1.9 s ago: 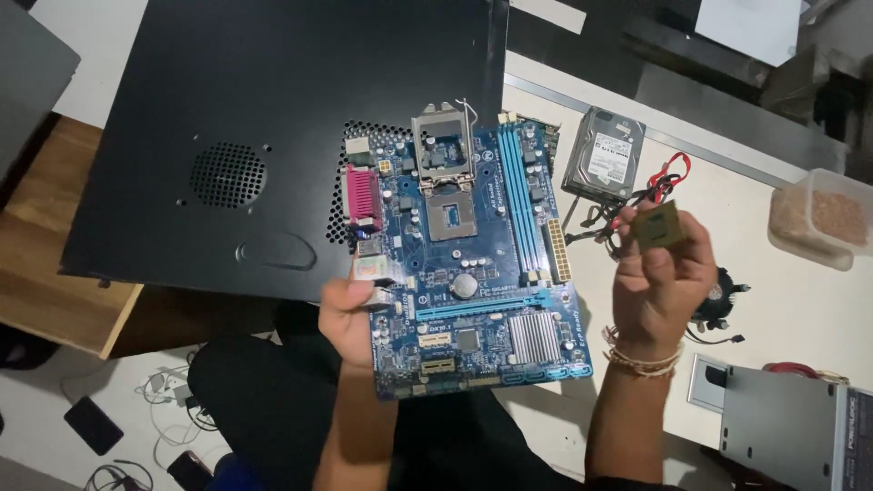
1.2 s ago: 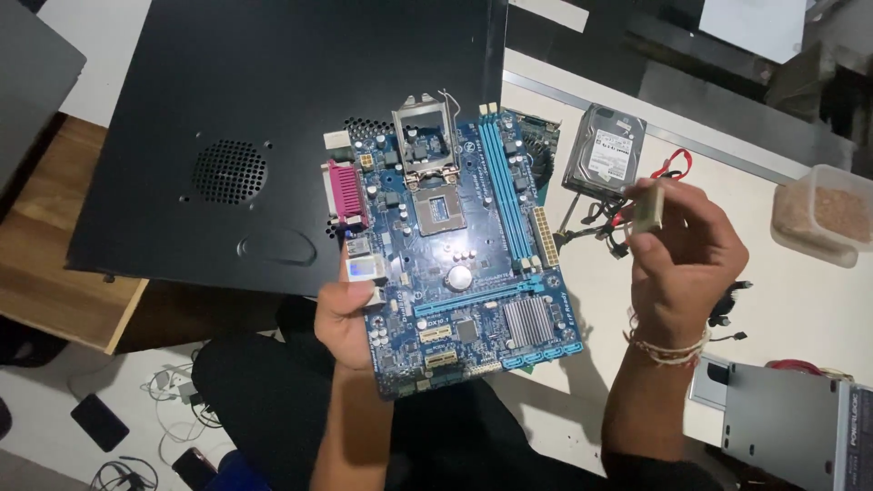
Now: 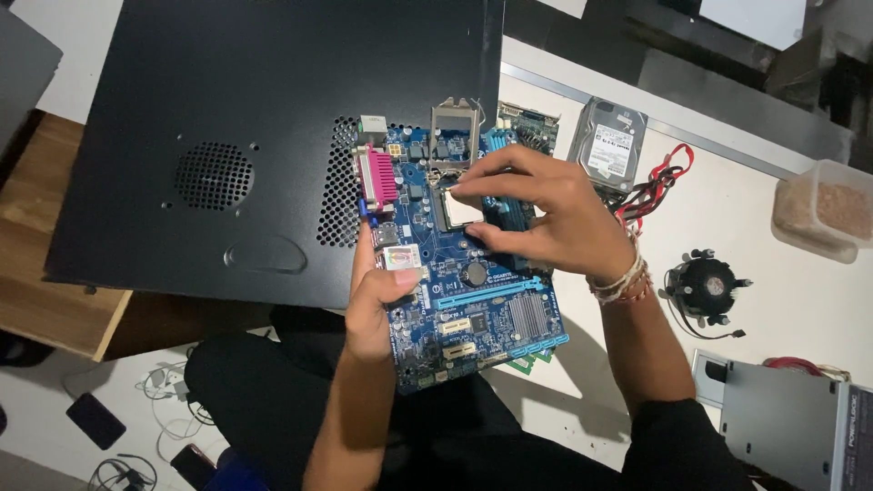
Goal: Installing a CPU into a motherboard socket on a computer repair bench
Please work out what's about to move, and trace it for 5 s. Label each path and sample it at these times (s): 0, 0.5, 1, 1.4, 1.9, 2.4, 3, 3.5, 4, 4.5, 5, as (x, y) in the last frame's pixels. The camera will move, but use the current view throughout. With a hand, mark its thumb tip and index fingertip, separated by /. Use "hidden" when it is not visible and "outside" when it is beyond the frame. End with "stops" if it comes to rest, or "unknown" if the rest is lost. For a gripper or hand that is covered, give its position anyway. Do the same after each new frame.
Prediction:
left hand: (408, 272)/(403, 194) (404, 274)/(397, 197) (403, 275)/(401, 197) (404, 277)/(398, 201) (404, 278)/(400, 202) (404, 279)/(402, 195) (398, 279)/(402, 195) stops

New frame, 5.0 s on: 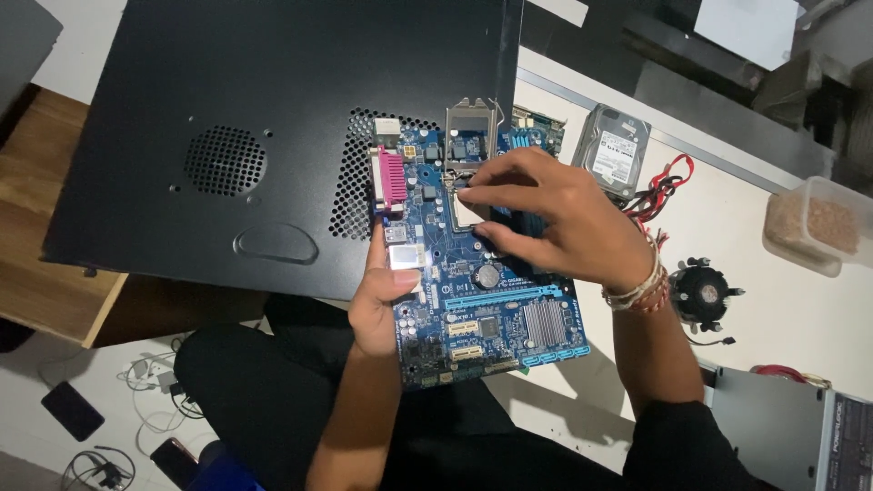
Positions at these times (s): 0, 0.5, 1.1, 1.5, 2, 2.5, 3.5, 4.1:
left hand: (409, 273)/(417, 189) (408, 277)/(407, 200) (414, 278)/(413, 190) (408, 281)/(406, 194) (417, 283)/(407, 205) (412, 280)/(409, 197) (419, 285)/(406, 201) (433, 292)/(404, 189)

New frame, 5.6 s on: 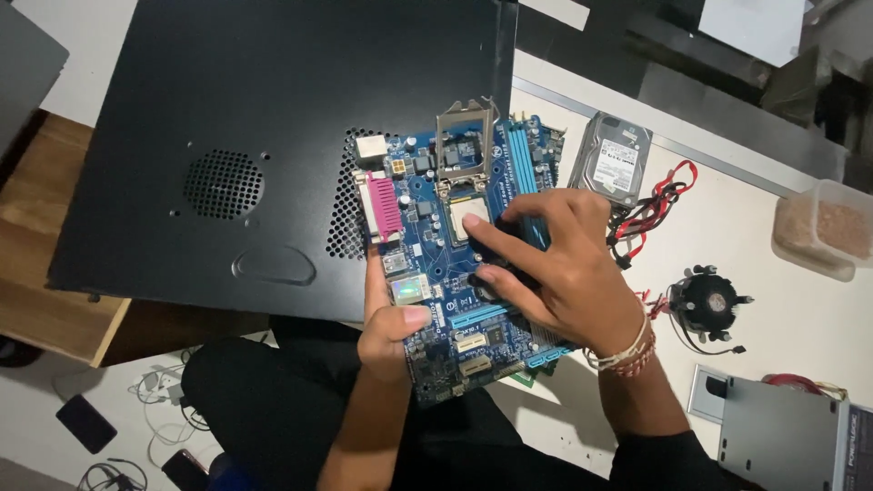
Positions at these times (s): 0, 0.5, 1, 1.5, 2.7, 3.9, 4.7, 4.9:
left hand: (418, 310)/(411, 210) (417, 299)/(404, 203) (405, 296)/(402, 200) (406, 288)/(406, 200) stops
right hand: (484, 273)/(472, 223) (477, 260)/(467, 214) (476, 259)/(463, 216) (486, 254)/(473, 223) (502, 137)/(489, 112) (504, 207)/(509, 190) (489, 258)/(487, 236) (484, 258)/(485, 235)

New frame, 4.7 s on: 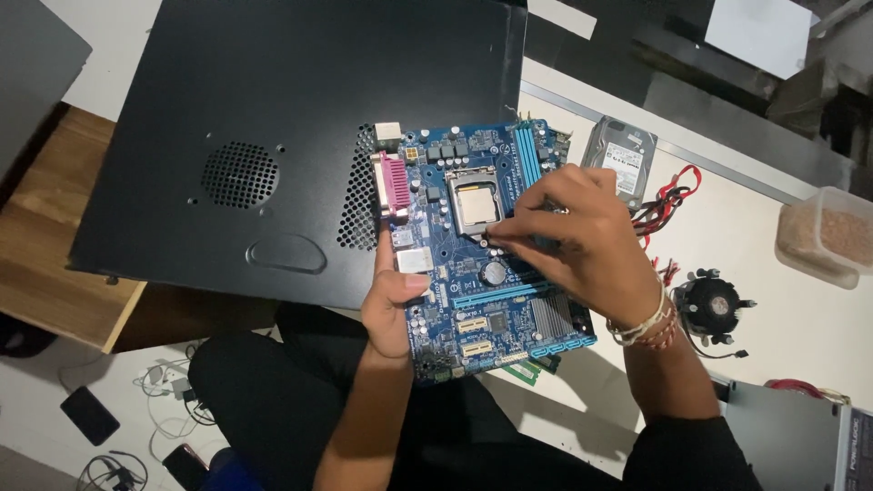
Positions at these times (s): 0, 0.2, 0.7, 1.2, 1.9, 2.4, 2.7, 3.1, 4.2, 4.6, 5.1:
left hand: (413, 275)/(408, 199) (415, 272)/(411, 193) (413, 273)/(412, 196) (416, 274)/(413, 191) (405, 273)/(404, 208) (411, 278)/(407, 201) (411, 276)/(408, 195) (409, 276)/(409, 196) (430, 291)/(414, 194) (424, 290)/(412, 197) (418, 285)/(411, 197)
right hand: (496, 251)/(495, 229) (492, 250)/(493, 228) (505, 231)/(504, 209) (511, 132)/(506, 100) (526, 180)/(520, 173) (535, 202)/(525, 186) (548, 185)/(530, 179) (533, 174)/(559, 114) (499, 193)/(500, 150) (504, 199)/(506, 152) (503, 204)/(504, 155)

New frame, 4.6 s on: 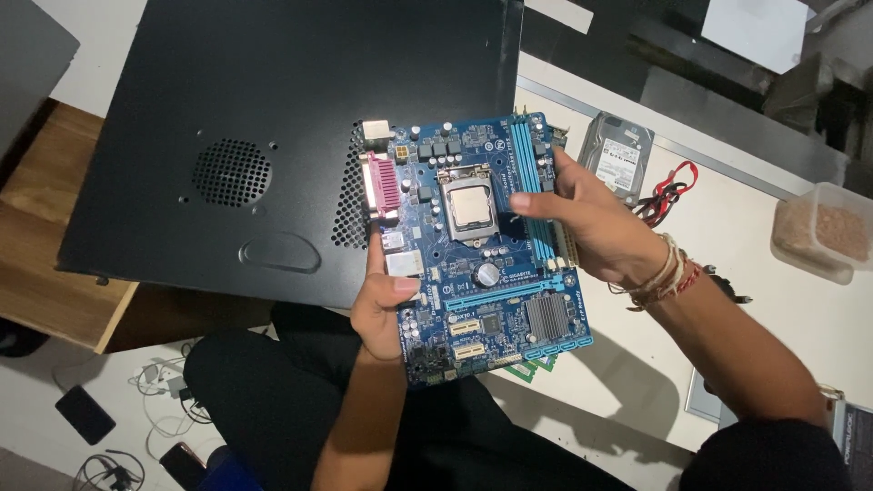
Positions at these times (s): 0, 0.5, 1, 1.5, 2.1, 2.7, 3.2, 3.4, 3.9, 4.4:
left hand: (419, 290)/(407, 196) (413, 284)/(405, 195) (408, 283)/(405, 195) (403, 275)/(402, 193) (407, 274)/(410, 188) (408, 276)/(409, 191) (405, 284)/(399, 206) (423, 301)/(411, 193) (430, 292)/(392, 192) (405, 278)/(407, 191)
right hand: (500, 198)/(501, 150) (499, 202)/(500, 152) (506, 177)/(525, 139) (563, 225)/(552, 200) (494, 266)/(476, 213) (488, 262)/(477, 214) (567, 171)/(598, 122) (536, 165)/(535, 140) (514, 158)/(498, 151) (472, 192)/(515, 150)

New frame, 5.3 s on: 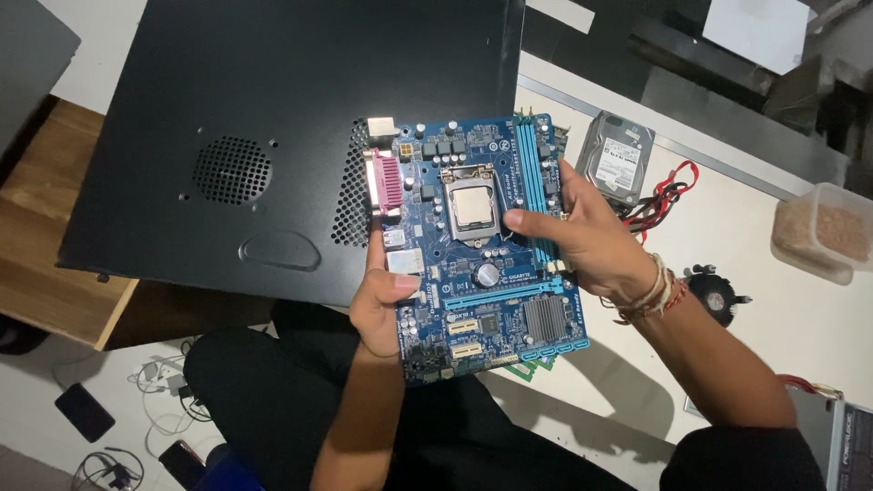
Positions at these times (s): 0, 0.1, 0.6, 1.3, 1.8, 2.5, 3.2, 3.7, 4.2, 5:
right hand: (495, 213)/(502, 164) (497, 215)/(504, 165) (501, 212)/(505, 164) (498, 213)/(505, 166) (500, 215)/(508, 173) (502, 223)/(510, 172) (500, 251)/(488, 193) (477, 254)/(475, 180) (477, 257)/(466, 202) (478, 256)/(471, 200)

